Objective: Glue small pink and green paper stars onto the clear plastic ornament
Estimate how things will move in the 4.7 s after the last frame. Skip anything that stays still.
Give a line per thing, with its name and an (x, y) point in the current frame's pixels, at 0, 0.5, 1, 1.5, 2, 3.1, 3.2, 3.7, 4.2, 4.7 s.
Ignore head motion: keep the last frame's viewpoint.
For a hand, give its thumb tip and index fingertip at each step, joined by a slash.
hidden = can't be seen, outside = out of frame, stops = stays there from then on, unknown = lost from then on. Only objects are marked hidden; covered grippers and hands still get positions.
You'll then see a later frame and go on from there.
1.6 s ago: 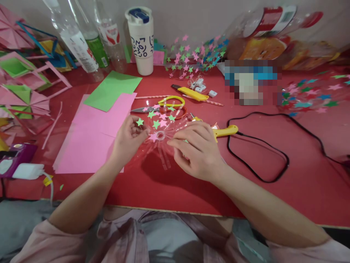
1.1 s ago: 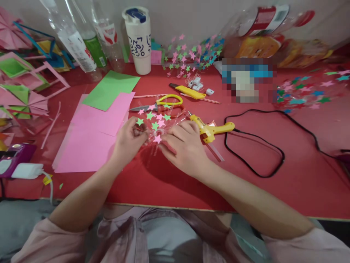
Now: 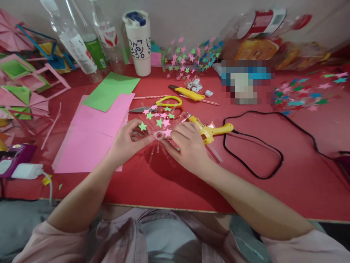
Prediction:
left hand: (154, 137)/(146, 131) (148, 137)/(146, 134) (150, 130)/(145, 135) (148, 129)/(144, 129) (147, 130)/(142, 130) (146, 131)/(141, 131) (146, 131)/(142, 131) (146, 131)/(142, 131) (146, 131)/(142, 131) (140, 134)/(140, 132)
right hand: (164, 138)/(168, 144) (165, 138)/(171, 146) (166, 139)/(166, 143) (169, 142)/(169, 143) (173, 141)/(164, 139) (168, 140)/(165, 139) (169, 140)/(165, 140) (169, 140)/(167, 138) (163, 144)/(165, 143) (163, 144)/(163, 145)

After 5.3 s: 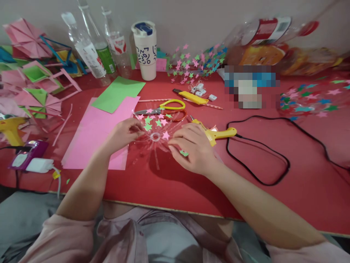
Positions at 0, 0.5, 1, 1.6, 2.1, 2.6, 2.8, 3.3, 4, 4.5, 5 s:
clear plastic ornament with paper stars: (156, 137) (156, 137) (156, 138) (156, 138) (156, 138) (160, 132) (162, 122) (155, 123) (152, 123) (153, 123) (156, 123)
left hand: (144, 131)/(142, 131) (139, 128)/(139, 128) (128, 120)/(129, 119) (124, 113)/(124, 115) (137, 124)/(136, 125) (140, 123)/(140, 124) (141, 125)/(142, 119) (160, 129)/(157, 116) (156, 129)/(155, 120) (151, 131)/(150, 119) (155, 131)/(156, 119)
right hand: (171, 144)/(170, 147) (187, 133)/(183, 136) (192, 119)/(188, 121) (190, 125)/(188, 127) (172, 137)/(168, 136) (171, 127)/(171, 128) (176, 119)/(175, 122) (171, 123)/(171, 121) (199, 115)/(191, 116) (191, 116)/(186, 121) (179, 132)/(173, 135)

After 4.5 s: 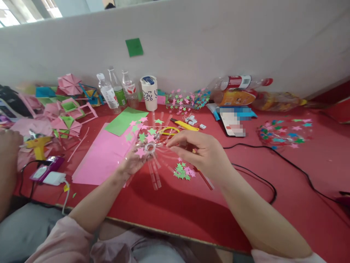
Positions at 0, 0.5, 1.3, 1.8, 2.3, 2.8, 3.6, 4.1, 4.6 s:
left hand: (148, 153)/(149, 143) (151, 153)/(152, 143) (153, 153)/(152, 145) (153, 154)/(153, 149) (153, 155)/(152, 149) (152, 155)/(152, 153) (153, 156)/(152, 154) unknown
right hand: (171, 146)/(169, 148) (164, 156)/(161, 157) (163, 154)/(157, 152) (164, 155)/(157, 153) (163, 159)/(157, 159) (171, 153)/(164, 152) (171, 149)/(170, 153) (177, 150)/(175, 155) (163, 159)/(162, 168)

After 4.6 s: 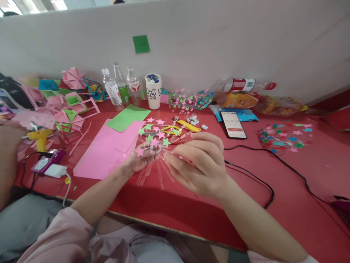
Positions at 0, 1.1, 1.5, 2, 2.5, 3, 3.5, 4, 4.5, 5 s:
left hand: (155, 153)/(155, 149) (153, 153)/(157, 143) (153, 153)/(156, 144) (152, 153)/(156, 143) (152, 152)/(156, 143) (153, 153)/(157, 144) (152, 152)/(156, 145) (152, 153)/(157, 145) (152, 151)/(152, 141) (150, 150)/(149, 147)
right hand: (168, 155)/(167, 163) (175, 147)/(171, 144) (177, 147)/(170, 146) (175, 148)/(169, 148) (176, 147)/(169, 148) (175, 149)/(172, 153) (178, 150)/(171, 151) (172, 151)/(172, 155) (169, 153)/(169, 157) (182, 153)/(181, 155)

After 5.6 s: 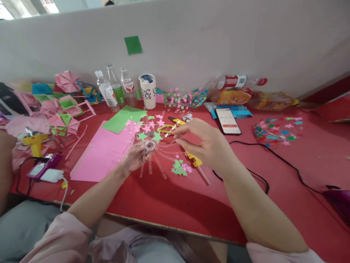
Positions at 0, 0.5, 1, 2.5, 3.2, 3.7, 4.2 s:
right hand: (178, 137)/(173, 138) (170, 144)/(167, 150) (165, 150)/(161, 152) (163, 151)/(157, 150) (163, 153)/(159, 157) (168, 147)/(163, 144) (161, 148)/(163, 153)

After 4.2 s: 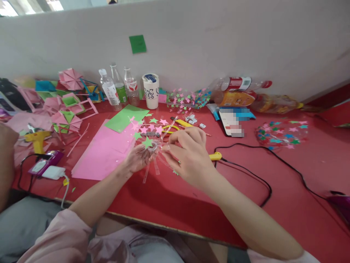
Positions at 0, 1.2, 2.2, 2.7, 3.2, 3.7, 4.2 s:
right hand: (165, 149)/(166, 154) (159, 152)/(160, 154) (168, 146)/(166, 146) (159, 153)/(158, 154) (159, 153)/(158, 154) (161, 153)/(163, 153) (161, 152)/(160, 157)

